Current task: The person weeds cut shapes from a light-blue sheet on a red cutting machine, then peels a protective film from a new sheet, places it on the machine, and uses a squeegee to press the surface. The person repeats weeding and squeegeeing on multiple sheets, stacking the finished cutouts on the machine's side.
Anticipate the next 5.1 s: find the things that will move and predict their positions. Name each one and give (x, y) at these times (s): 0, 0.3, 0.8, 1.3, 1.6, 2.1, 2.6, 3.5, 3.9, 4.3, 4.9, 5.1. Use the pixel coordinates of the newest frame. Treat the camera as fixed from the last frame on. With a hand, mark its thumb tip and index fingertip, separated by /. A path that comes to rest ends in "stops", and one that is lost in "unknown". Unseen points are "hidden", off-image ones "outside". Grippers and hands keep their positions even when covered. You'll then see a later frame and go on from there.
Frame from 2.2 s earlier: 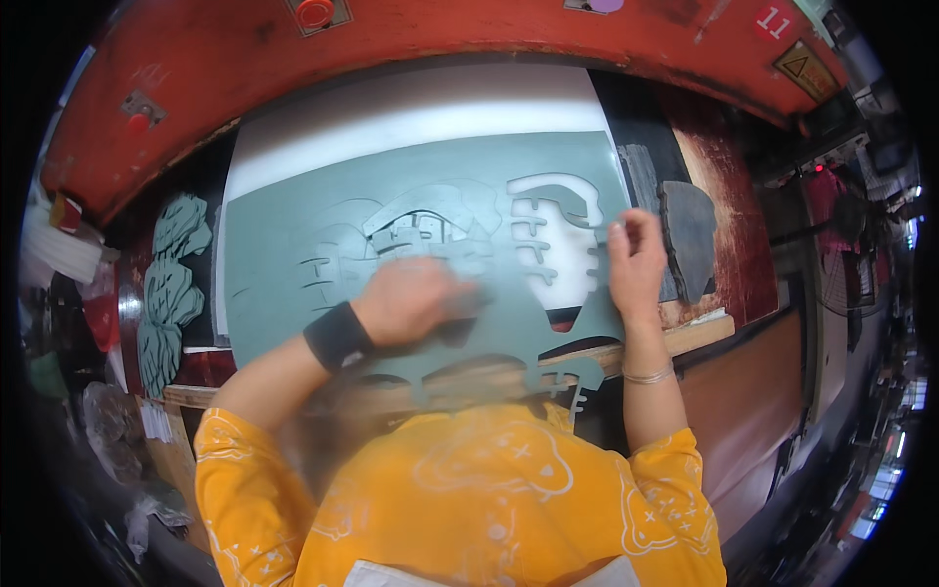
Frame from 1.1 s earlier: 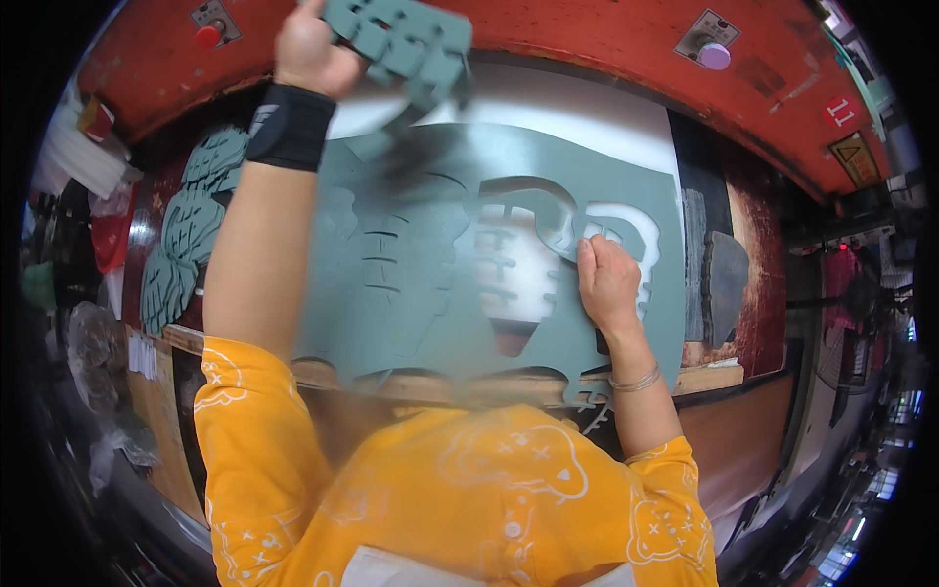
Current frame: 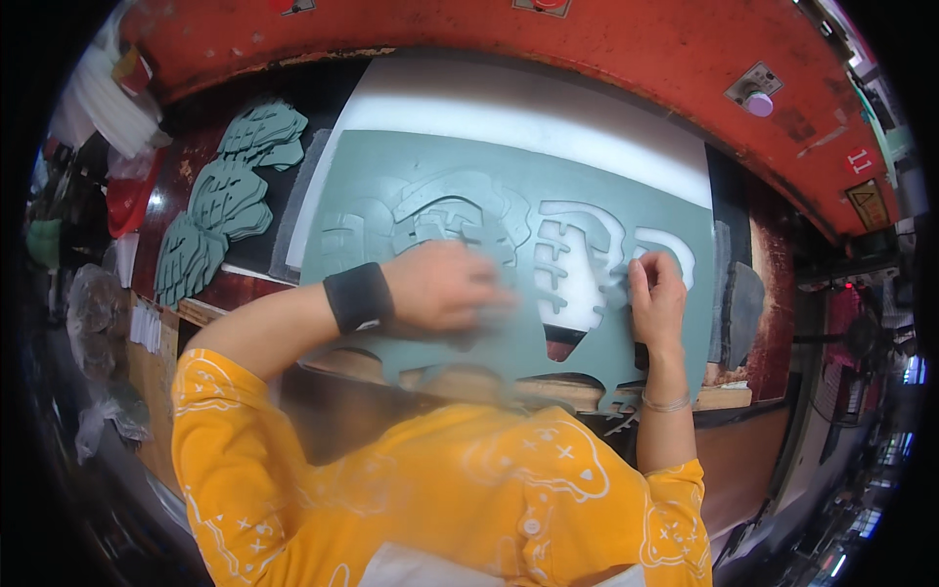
bunch of green cut-out pieces: (452, 227) (453, 147) (431, 123) (360, 66) (348, 53) (254, 111) (365, 235) (325, 137) (265, 130) (135, 137) (182, 237) (182, 237)
green sheet with cut-out holes: (521, 267) (516, 276) (512, 282) (507, 279) (506, 280) (499, 278) (495, 261) (455, 250) (429, 263) (419, 250) (512, 270) (510, 270)
left hand: (471, 313)/(505, 299) (414, 99)/(467, 105) (372, 59)/(406, 67) outside outside (217, 44)/(234, 41) (378, 316)/(409, 303) (285, 134)/(325, 117) (210, 101)/(242, 89) (111, 119)/(116, 118) (251, 262)/(234, 232) (309, 312)/(292, 253)
right hand: (639, 260)/(642, 269) (520, 221)/(539, 206) (520, 232)/(527, 233) (535, 249)/(540, 255) (536, 251)/(541, 257) (536, 244)/(540, 248) (556, 250)/(559, 256) (337, 186)/(363, 154) (431, 195)/(437, 193) (436, 216)/(440, 201) (706, 329)/(729, 312) (694, 359)/(722, 344)

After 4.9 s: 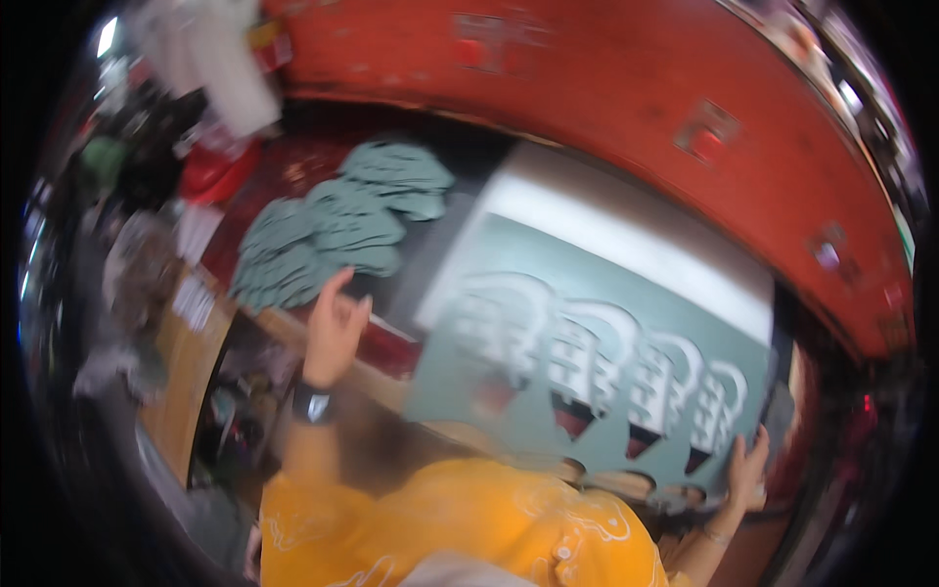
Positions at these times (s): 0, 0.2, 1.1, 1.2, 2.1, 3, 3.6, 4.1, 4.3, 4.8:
green sheet with cut-out holes: (587, 367) (614, 378) outside hidden outside stops
uncut green sheet: hidden hidden hidden hidden (182, 481) (182, 481) (177, 471) (160, 471) (157, 474) (132, 479)
left hand: (364, 309)/(351, 273) (420, 375)/(416, 317) (803, 505)/(798, 504) outside (531, 517)/(533, 511) (217, 528)/(221, 525) (205, 501)/(214, 504) (178, 494)/(185, 498) (175, 496)/(181, 500) (138, 502)/(146, 512)
right hand: (742, 440)/(763, 426) (728, 464)/(753, 453) outside unknown

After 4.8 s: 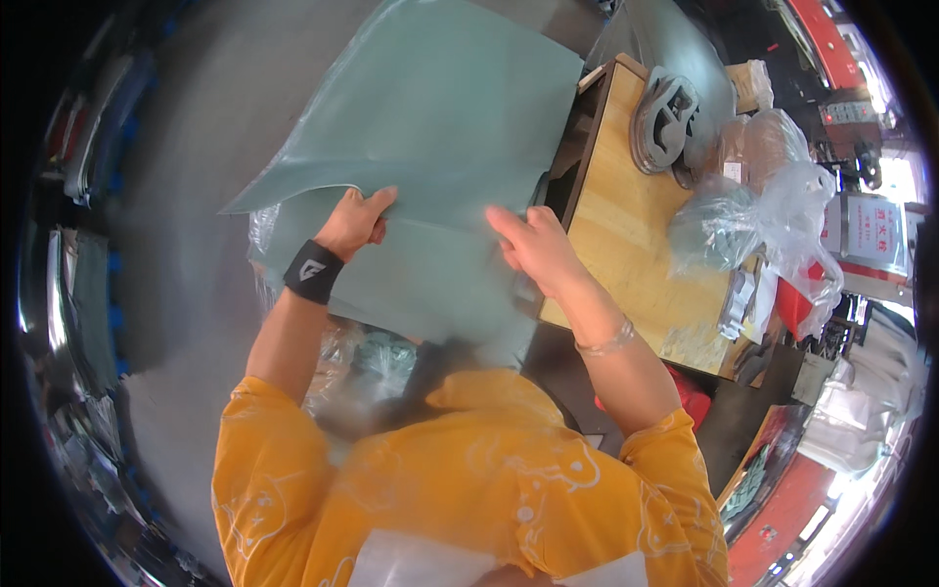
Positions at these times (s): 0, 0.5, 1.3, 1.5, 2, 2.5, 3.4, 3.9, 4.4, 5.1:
uncut green sheet: (433, 139) (428, 144) (444, 149) (456, 138) (462, 107) (386, 174) (435, 135) outside (430, 249) (429, 231)
left hand: (394, 190)/(376, 222) (395, 233)/(403, 252) (384, 199)/(379, 200) (419, 213)/(412, 214) (470, 206)/(447, 209) (267, 344)/(269, 332) unknown
right hand: (487, 211)/(514, 246) (483, 251)/(494, 285) (516, 295)/(516, 285) (528, 283)/(538, 289) (584, 274)/(580, 275) (570, 194)/(575, 224) unknown

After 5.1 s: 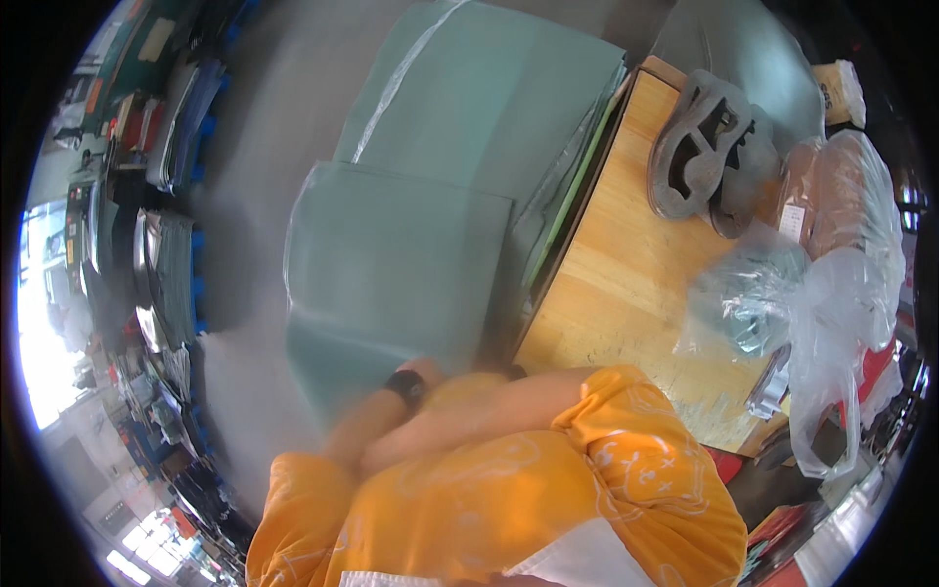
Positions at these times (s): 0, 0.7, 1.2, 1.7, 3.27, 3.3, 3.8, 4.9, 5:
uncut green sheet: (393, 286) (388, 280) (359, 297) (339, 288) (317, 313) (308, 319) (313, 367) (321, 374) (284, 350)
uncut green sheet: hidden hidden hidden hidden (397, 255) (392, 260) (332, 303) (376, 281) (363, 257)
left hand: (452, 386)/(435, 383) (417, 347)/(403, 334) (386, 284)/(383, 287) (389, 282)/(392, 272) (290, 365)/(299, 362) (278, 398)/(286, 389) (396, 399)/(382, 404) (311, 341)/(313, 356) (292, 362)/(295, 381)
right hand: (393, 481)/(393, 479) (463, 280)/(477, 274) (389, 294)/(395, 256) (348, 259)/(355, 224) (401, 201)/(430, 206) (401, 203)/(430, 207) (284, 273)/(264, 235) (286, 268)/(309, 255) (282, 241)/(305, 228)

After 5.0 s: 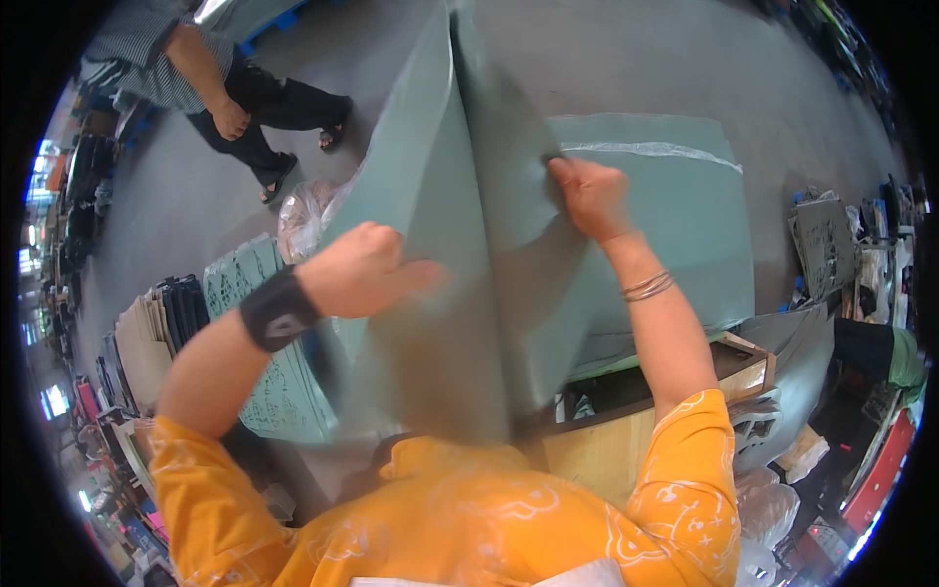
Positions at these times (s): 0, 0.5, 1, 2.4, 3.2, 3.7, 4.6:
uncut green sheet: (418, 249) (436, 222) (469, 176) (485, 202) (270, 304) (364, 220) (265, 493)
uncut green sheet: (536, 242) (622, 207) (635, 253) (611, 255) (607, 248) (609, 240) (609, 240)
left hand: (421, 278)/(384, 288) (346, 367)/(347, 347) (343, 321)/(337, 303) (488, 173)/(451, 170) (123, 407)/(113, 398) (99, 324)/(97, 317) (122, 500)/(128, 490)
right hand: (551, 164)/(572, 185) (674, 162)/(669, 175) (682, 246)/(680, 256) (578, 109)/(609, 126) (726, 191)/(747, 190) (641, 322)/(669, 324) (593, 399)/(596, 362)

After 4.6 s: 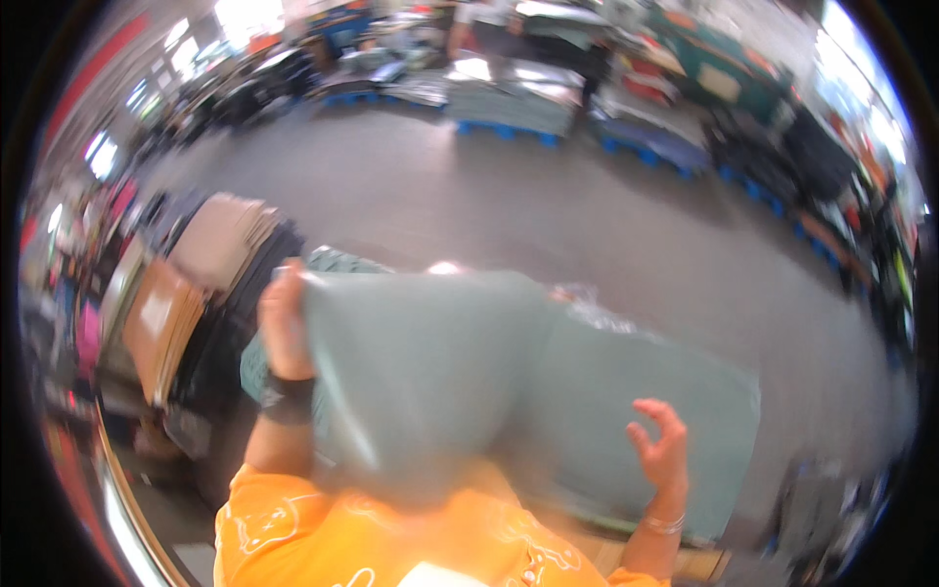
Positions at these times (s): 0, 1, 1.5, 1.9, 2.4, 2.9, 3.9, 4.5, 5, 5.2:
uncut green sheet: (418, 374) (114, 348) (102, 398) hidden (154, 565) (157, 566) (152, 568) (153, 573) stops
white cutting board: hidden (138, 563) (138, 563) (138, 563) (138, 563) hidden hidden (154, 560) stops
left hand: (274, 267)/(295, 272) (127, 363)/(135, 342) (200, 462)/(200, 455) (130, 513)/(133, 508) outside unknown
right hand: (631, 425)/(640, 406) (79, 280)/(78, 264) (50, 315)/(47, 307) unknown

